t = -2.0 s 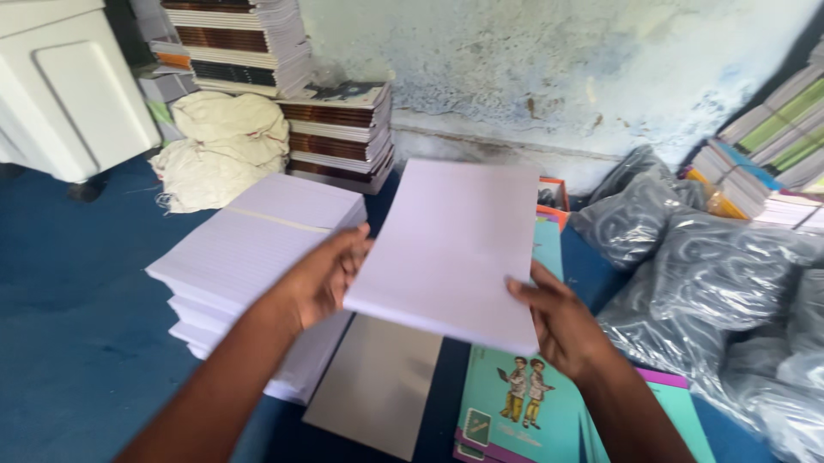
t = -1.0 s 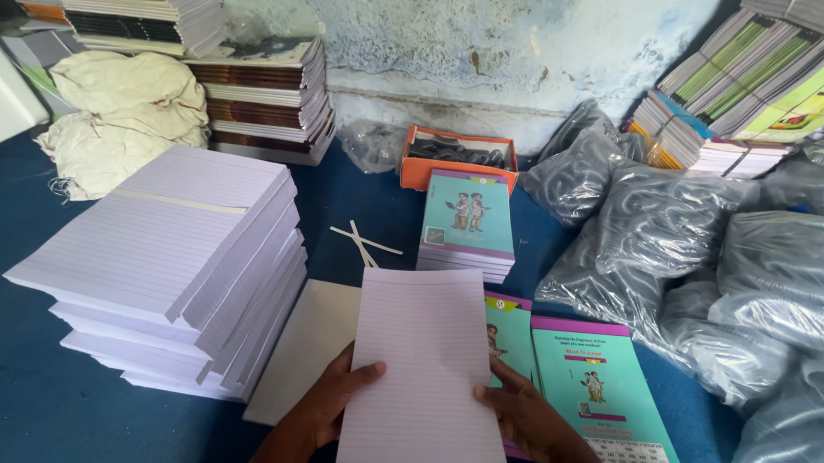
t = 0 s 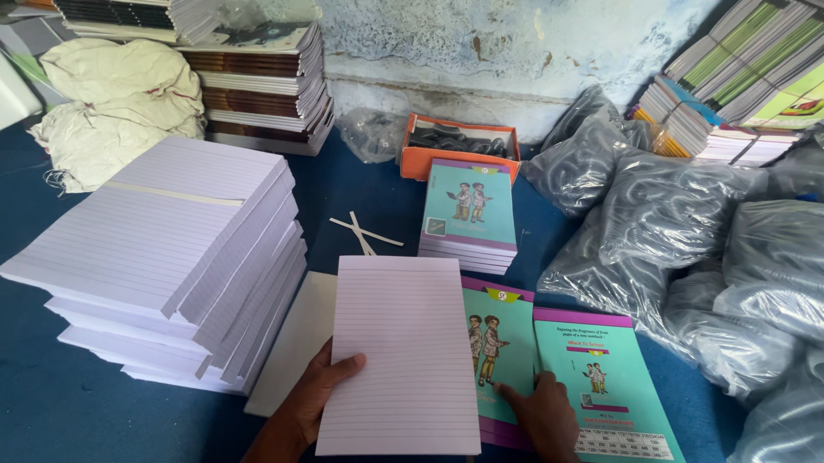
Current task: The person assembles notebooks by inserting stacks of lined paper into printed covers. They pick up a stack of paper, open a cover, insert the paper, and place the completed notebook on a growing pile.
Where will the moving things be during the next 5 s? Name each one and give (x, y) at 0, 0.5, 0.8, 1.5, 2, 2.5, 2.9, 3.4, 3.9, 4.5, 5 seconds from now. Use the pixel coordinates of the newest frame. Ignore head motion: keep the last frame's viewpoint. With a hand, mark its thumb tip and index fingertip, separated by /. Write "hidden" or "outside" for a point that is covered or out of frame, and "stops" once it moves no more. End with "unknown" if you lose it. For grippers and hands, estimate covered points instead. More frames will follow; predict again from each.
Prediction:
stack of lined paper: (399, 352) (396, 350) (396, 350) (379, 353) (353, 348) hidden hidden hidden hidden hidden hidden
teal front cover with cartoon students: (497, 354) (499, 341) (532, 325) (471, 328) (421, 382) (419, 381) (421, 379) (419, 376) (416, 375) (417, 377) (406, 358)
left hand: (365, 351)/(358, 336) (362, 351)/(358, 336) (363, 350)/(357, 338) (368, 358)/(364, 337) (372, 364)/(374, 343) (387, 380)/(382, 347) (389, 382)/(384, 346) (391, 382)/(386, 344) (376, 355)/(389, 347) (392, 375)/(389, 351) (376, 364)/(379, 341)
right hand: (498, 387)/(540, 386) (536, 359)/(545, 359) (581, 349)/(585, 344) (530, 345)/(530, 339) (472, 364)/(475, 368) (464, 362)/(462, 372) (467, 363)/(466, 374) (467, 361)/(465, 370) (463, 361)/(471, 362) (464, 365)/(471, 364) (521, 356)/(530, 365)

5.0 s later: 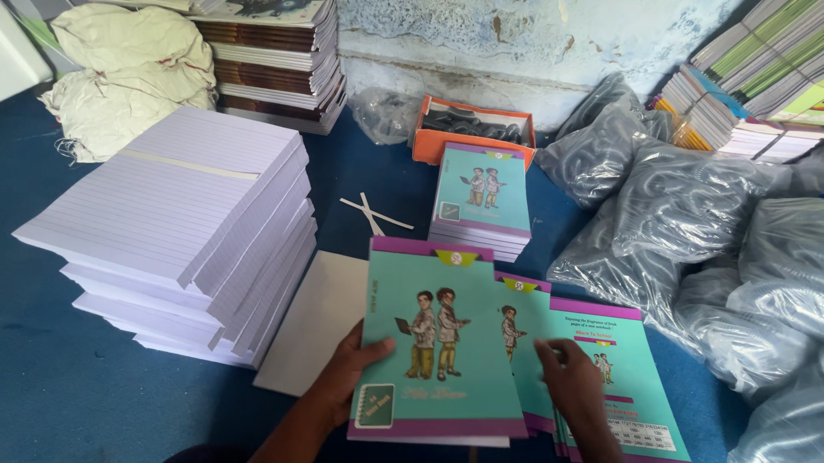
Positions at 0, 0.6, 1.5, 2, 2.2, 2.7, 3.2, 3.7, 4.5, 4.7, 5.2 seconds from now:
teal front cover with cartoon students: (434, 334) (425, 328) (429, 330) (428, 330) (428, 331) (429, 331) (431, 332) (428, 330) (471, 333) (479, 337) (485, 340)
teal back cover with white inside: (612, 376) (612, 376) (610, 376) (608, 376) (609, 374) (609, 376) (643, 321) (553, 336) (559, 340) (566, 342) hidden
left hand: (392, 342)/(394, 320) (384, 336)/(385, 314) (388, 338)/(391, 317) (387, 339)/(388, 317) (388, 340)/(390, 319) (387, 340)/(391, 319) (391, 340)/(392, 318) (388, 339)/(389, 318) (436, 338)/(435, 316) (446, 339)/(443, 321) (452, 343)/(445, 318)
right hand: (535, 342)/(542, 351) (523, 385)/(535, 360) (544, 385)/(579, 363) (546, 388)/(584, 364) (543, 382)/(581, 370) (556, 381)/(585, 365) (657, 337)/(662, 339) (593, 338)/(591, 324) (554, 337)/(527, 355) (558, 331)/(535, 357) (551, 333)/(527, 358)

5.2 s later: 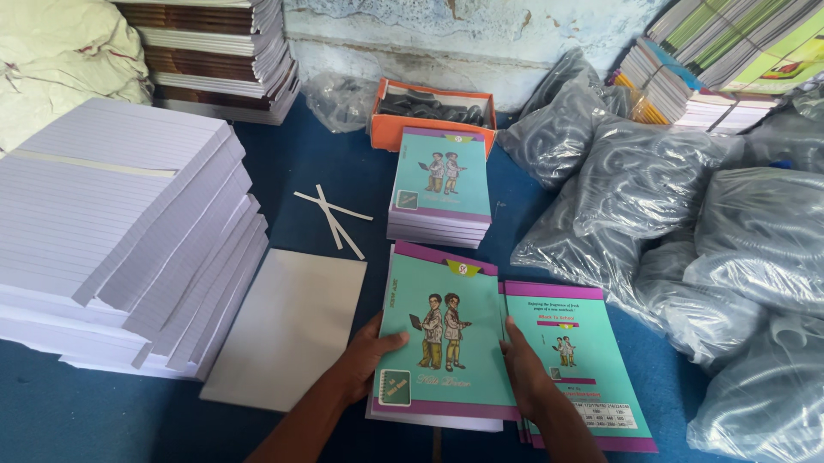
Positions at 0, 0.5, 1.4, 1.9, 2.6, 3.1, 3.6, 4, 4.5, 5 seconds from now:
clear plastic sheet: (290, 327) (290, 327) (290, 327) (287, 327) (292, 330) (305, 325) (398, 339) (403, 344) (408, 344) (422, 343)
left hand: (406, 336)/(402, 311) (403, 339)/(397, 319) (351, 360)/(314, 323) (331, 335)/(320, 348) (319, 327)/(312, 339) (347, 314)/(331, 329) (433, 348)/(413, 344) (406, 335)/(388, 307) (382, 345)/(343, 318) (402, 348)/(369, 323)
right hand: (508, 319)/(489, 345) (476, 348)/(472, 350) (475, 346)/(476, 343) (473, 346)/(471, 345) (471, 346)/(471, 346) (471, 346)/(471, 345) (472, 344)/(469, 342) (472, 344)/(469, 344) (472, 344)/(469, 346) (466, 339)/(469, 348)

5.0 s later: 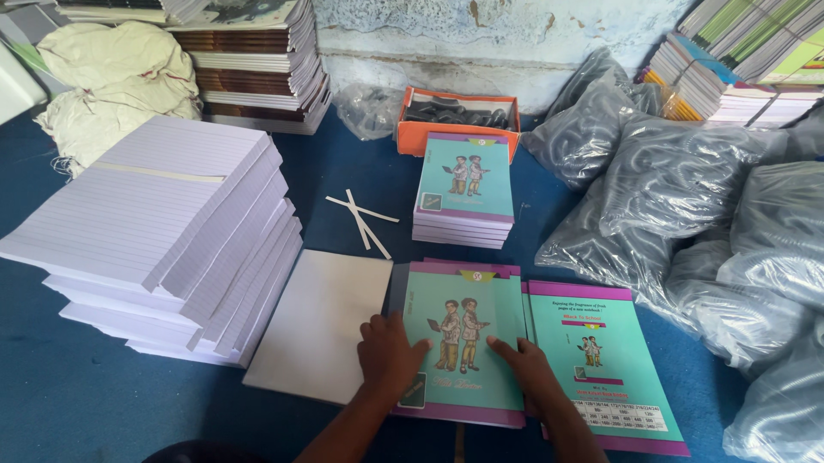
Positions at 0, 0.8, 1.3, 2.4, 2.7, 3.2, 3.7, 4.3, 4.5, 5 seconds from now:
stack of lined paper: hidden hidden (457, 259) (498, 281) (501, 279) (501, 279) (493, 281) (450, 281) (443, 281) (443, 258)
teal front cover with cartoon students: (462, 340) (461, 329) (485, 311) (488, 317) (488, 316) (486, 315) (483, 316) (461, 320) (462, 322) (474, 315)
clear plastic sheet: (448, 340) (460, 329) (483, 311) (487, 317) (487, 316) (485, 315) (482, 316) (459, 320) (460, 322) (471, 315)
left hand: (429, 346)/(398, 322) (429, 342)/(401, 309) (418, 279)/(379, 229) (410, 291)/(404, 250) (413, 291)/(415, 261) (413, 295)/(417, 281) (409, 294)/(413, 282) (408, 298)/(412, 287) (406, 301)/(409, 287) (399, 291)/(367, 270)
right hand: (492, 339)/(496, 348) (494, 328)/(505, 316) (505, 287)/(498, 256) (567, 322)/(571, 287) (571, 317)/(571, 293) (562, 323)/(561, 306) (567, 314)/(569, 286) (470, 318)/(466, 267) (468, 310)/(464, 279) (475, 295)/(470, 277)

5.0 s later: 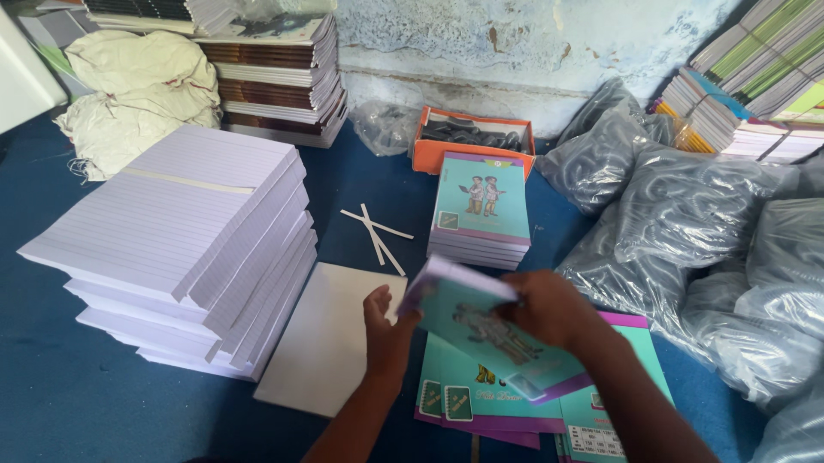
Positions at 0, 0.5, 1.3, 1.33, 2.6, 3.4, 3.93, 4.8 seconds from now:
stack of lined paper: (466, 277) (486, 211) (524, 258) (524, 260) (523, 282) (489, 354) stops
teal front cover with cartoon students: (496, 334) (500, 308) (505, 315) (505, 319) (507, 330) hidden hidden hidden
clear plastic sheet: (496, 334) (500, 308) (505, 315) (505, 319) (507, 330) hidden hidden hidden
left hand: (419, 307)/(386, 285) (454, 302)/(448, 290) (459, 308)/(446, 292) (459, 311)/(447, 293) (461, 321)/(452, 307) (454, 319)/(452, 304) (461, 319)/(459, 305) (467, 322)/(464, 308)
right hand: (497, 314)/(492, 296) (535, 294)/(527, 279) (531, 327)/(533, 321) (531, 327)/(534, 321) (574, 345)/(558, 333) (553, 255)/(542, 247) (540, 254)/(530, 247) (555, 296)/(548, 270)

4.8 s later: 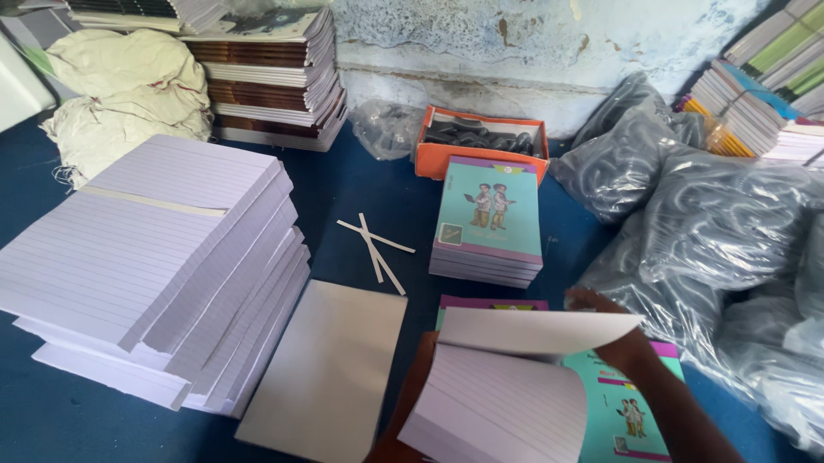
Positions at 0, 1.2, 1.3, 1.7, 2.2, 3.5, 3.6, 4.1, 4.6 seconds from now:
stack of lined paper: (498, 405) (534, 383) (535, 377) (541, 263) (545, 283) (541, 278) (539, 278) hidden hidden
teal front cover with cartoon students: hidden hidden hidden (526, 350) (529, 343) (525, 338) (523, 340) (519, 308) (511, 206)
teal back cover with white inside: (534, 332) (539, 322) (543, 314) hidden hidden hidden hidden hidden hidden
clear plastic sheet: hidden hidden hidden (526, 350) (529, 343) (525, 338) (523, 340) (519, 308) (511, 206)
left hand: (476, 368)/(473, 346) (482, 353)/(463, 323) (480, 342)/(463, 321) (476, 339)/(463, 318) (475, 336)/(460, 317) (467, 341)/(454, 314) (467, 339)/(454, 320) (465, 303)/(456, 285) (468, 183)/(455, 172)
right hand: (576, 325)/(569, 295) (593, 381)/(586, 338) (595, 378)/(589, 337) (579, 358)/(575, 339) (574, 354)/(579, 332) (567, 356)/(579, 321) (570, 360)/(575, 324) (579, 324)/(573, 313) (566, 199)/(561, 195)

